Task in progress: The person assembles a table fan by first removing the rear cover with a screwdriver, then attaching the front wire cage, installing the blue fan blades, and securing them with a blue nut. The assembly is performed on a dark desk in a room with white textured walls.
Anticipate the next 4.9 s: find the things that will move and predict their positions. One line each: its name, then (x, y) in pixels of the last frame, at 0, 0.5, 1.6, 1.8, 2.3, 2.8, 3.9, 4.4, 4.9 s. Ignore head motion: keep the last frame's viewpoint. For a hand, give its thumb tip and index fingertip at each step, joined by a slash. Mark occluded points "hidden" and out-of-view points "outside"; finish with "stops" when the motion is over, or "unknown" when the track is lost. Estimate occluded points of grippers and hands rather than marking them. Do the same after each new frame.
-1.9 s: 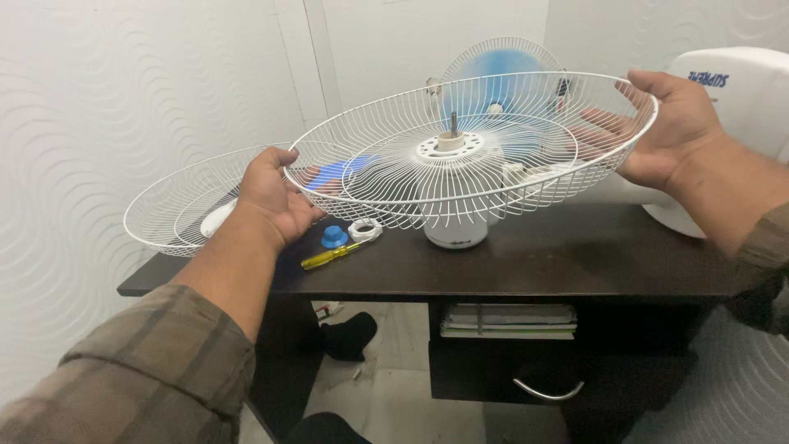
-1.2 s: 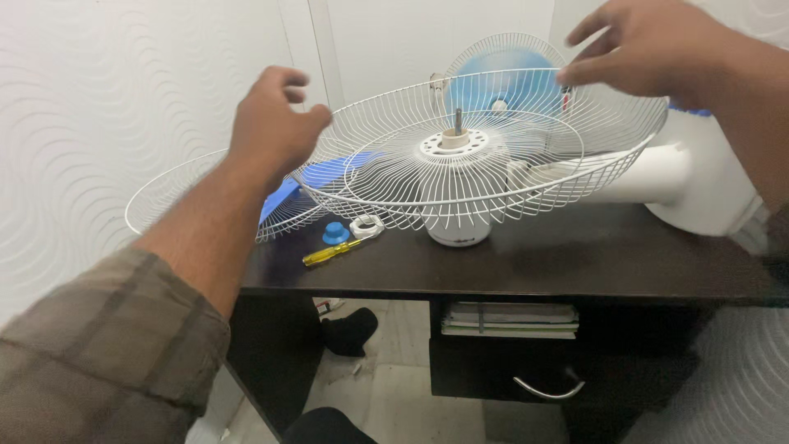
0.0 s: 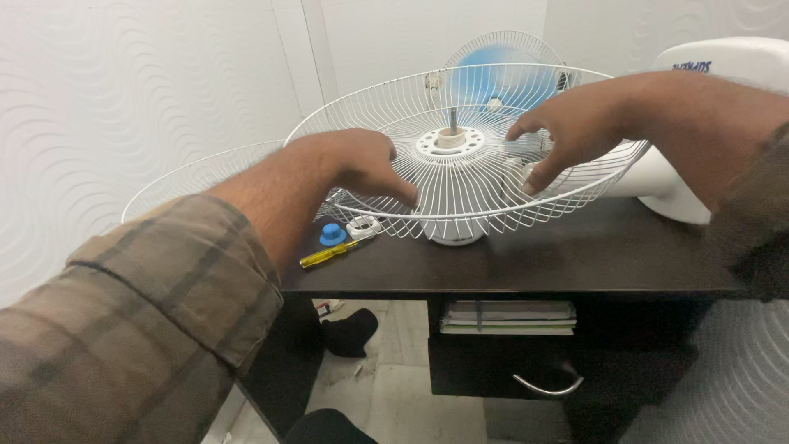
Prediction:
left hand: (412, 205)/(382, 162) (419, 203)/(381, 171) (405, 204)/(406, 159) (406, 201)/(405, 158) (411, 193)/(409, 156) (400, 196)/(392, 162) (402, 200)/(407, 155) (390, 153)/(386, 128) (305, 143)/(319, 152)
right hand: (536, 192)/(521, 135) (536, 189)/(522, 135) (516, 200)/(525, 146) (522, 197)/(531, 141) (584, 61)/(617, 55) (642, 61)/(633, 54) (661, 81)/(642, 75) (681, 82)/(669, 79) (668, 79)/(656, 91)

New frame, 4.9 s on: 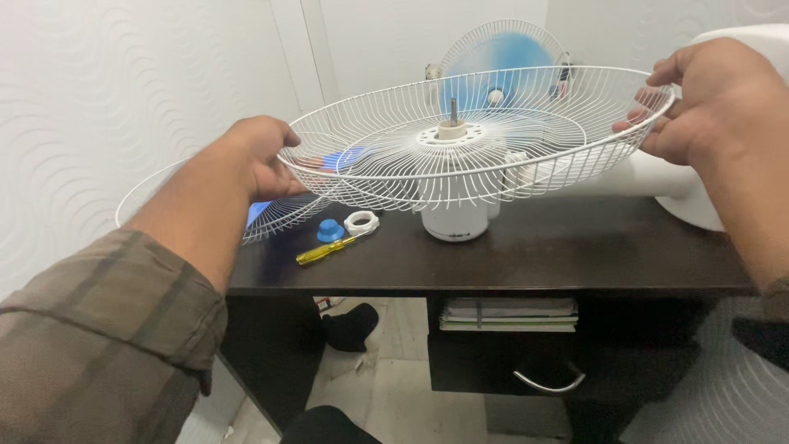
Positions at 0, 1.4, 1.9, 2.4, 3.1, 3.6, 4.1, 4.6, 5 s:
left hand: (298, 134)/(313, 143) (286, 141)/(331, 131) (298, 144)/(326, 132) (309, 150)/(332, 146) (284, 140)/(319, 139) (285, 129)/(328, 127) (283, 131)/(327, 132) (267, 127)/(321, 141) (285, 126)/(332, 134)
right hand: (671, 68)/(658, 81) (652, 79)/(614, 98) (683, 38)/(603, 72) (647, 80)/(607, 83) (659, 68)/(606, 88) (664, 62)/(617, 65) (655, 78)/(623, 67) (678, 85)/(618, 88) (677, 91)/(645, 99)

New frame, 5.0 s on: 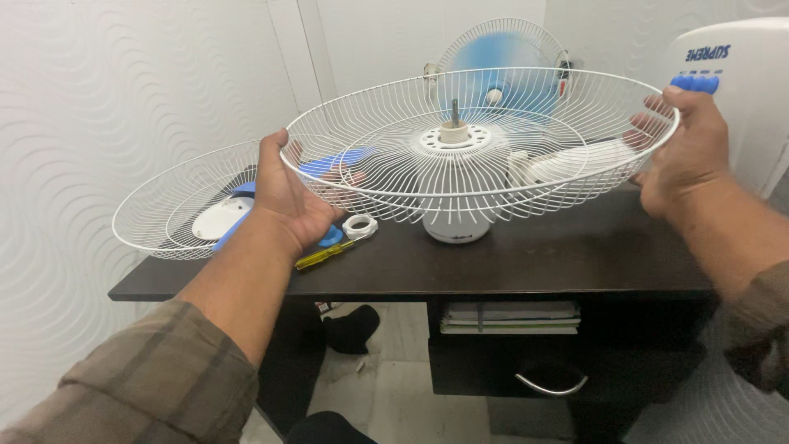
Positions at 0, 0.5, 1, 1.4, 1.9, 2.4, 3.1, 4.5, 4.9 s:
white plastic ring nut: (360, 226) (360, 226) (363, 226) (370, 222) (283, 189) (266, 147) (278, 124) hidden hidden
white table fan body with motor and base: (592, 160) (592, 160) (592, 160) (592, 160) (592, 160) (592, 160) (592, 160) (603, 149) (616, 151)
left hand: (285, 128)/(332, 135) (290, 176)/(309, 184) (367, 233)/(352, 230) (374, 242)/(365, 228) (284, 189)/(290, 190) (240, 127)/(266, 145) (292, 113)/(289, 127) (460, 108)/(428, 114) (449, 128)/(441, 125)
right hand: (678, 89)/(646, 97) (696, 72)/(658, 80) (671, 25)/(669, 28) (621, 53)/(632, 61) (641, 56)/(649, 63) (646, 91)/(686, 122) (636, 137)/(629, 124) (754, 44)/outside (737, 88)/(754, 90)

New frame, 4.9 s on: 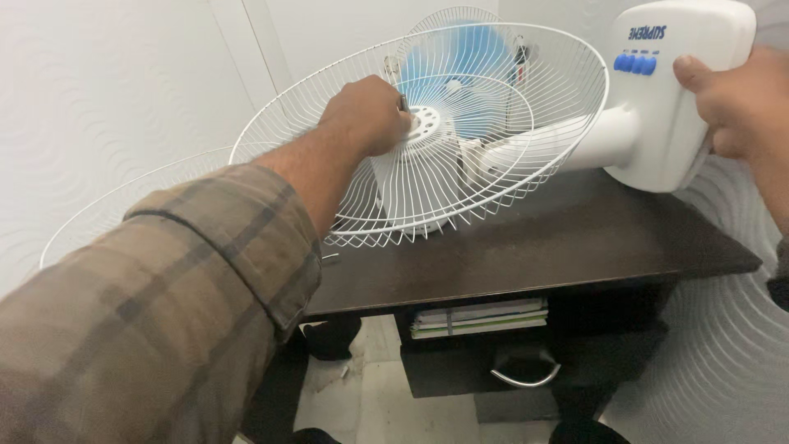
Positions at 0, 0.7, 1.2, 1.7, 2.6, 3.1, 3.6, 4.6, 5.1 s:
white wire rear fan cage: (417, 131) (417, 128) (429, 148) (427, 149) (429, 145) (433, 127) (444, 115) (437, 123) (439, 138)
white plastic ring nut: hidden hidden hidden hidden hidden (407, 97) hidden hidden (410, 121)
white table fan body with motor and base: (557, 143) (547, 121) (561, 117) (557, 117) (551, 116) (555, 117) (549, 115) (551, 115) (561, 121)
left hand: (404, 121)/(396, 118) (407, 125)/(401, 111) (425, 149)/(424, 137) (426, 150)/(421, 142) (427, 94)/(416, 90) (428, 107)/(417, 103) (423, 117)/(404, 109) (409, 99)/(405, 99) (412, 113)/(414, 111)
right hand: (683, 60)/(698, 61) (671, 133)/(689, 127) (680, 166)/(710, 163) (660, 168)/(733, 139) (608, 96)/(593, 115) (616, 61)/(595, 99) (615, 48)/(590, 93) (572, 67)/(539, 93) (612, 54)/(574, 93)

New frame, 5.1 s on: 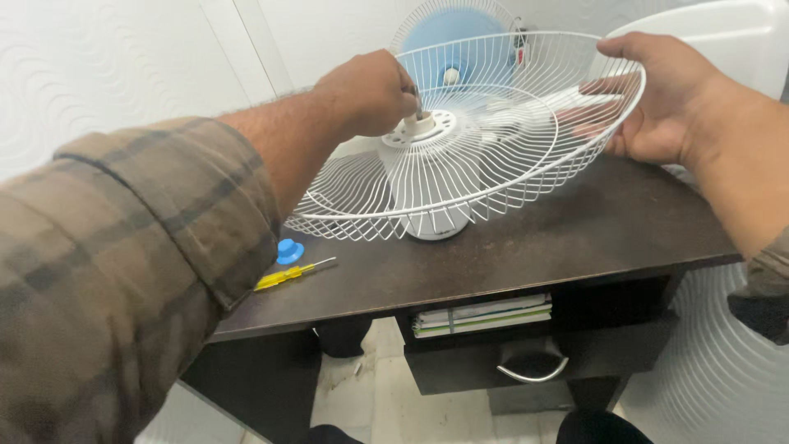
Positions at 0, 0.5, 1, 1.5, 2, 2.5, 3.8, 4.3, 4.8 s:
white plastic ring nut: (408, 117) (405, 90) (449, 75) (451, 89) (433, 54) (447, 101) (438, 108) stops
left hand: (410, 109)/(412, 108) (416, 52)/(422, 76) (454, 75)/(383, 20) (437, 162)/(422, 131) (439, 163)/(423, 132) (441, 164)/(424, 127) (427, 148)/(434, 115) (419, 160)/(409, 96) (426, 159)/(413, 127)
right hand: (610, 39)/(574, 81) (596, 11)/outside (450, 94)/(445, 68) (472, 112)/(471, 85) (445, 83)/(449, 65) (463, 109)/(455, 82) (451, 115)/(453, 91) (458, 112)/(459, 97) (463, 119)/(451, 86)

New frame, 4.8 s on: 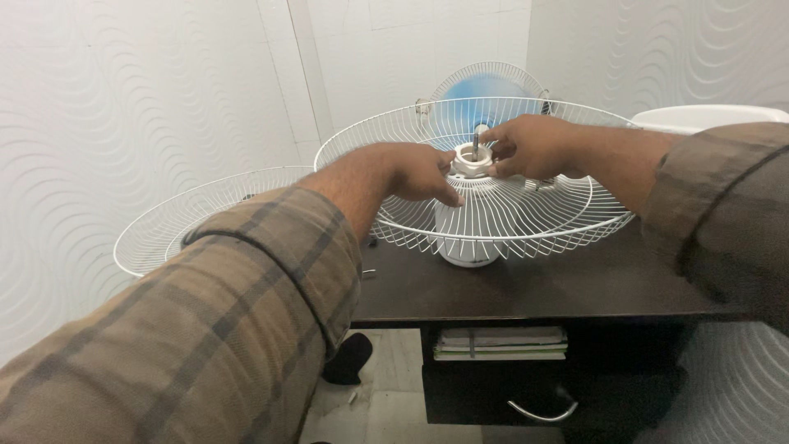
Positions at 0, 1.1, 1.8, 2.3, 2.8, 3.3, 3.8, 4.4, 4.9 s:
left hand: (460, 205)/(448, 175) (459, 207)/(447, 176) (454, 199)/(448, 155) (461, 195)/(459, 174) (461, 201)/(453, 176) (459, 202)/(448, 175) (458, 201)/(448, 179) (460, 201)/(451, 184) (461, 204)/(452, 178)
right hand: (494, 174)/(484, 144) (486, 164)/(485, 149) (487, 167)/(488, 152) (487, 174)/(487, 140) (482, 166)/(484, 147) (480, 165)/(478, 150) (481, 170)/(478, 143) (484, 172)/(481, 145) (482, 165)/(484, 141)

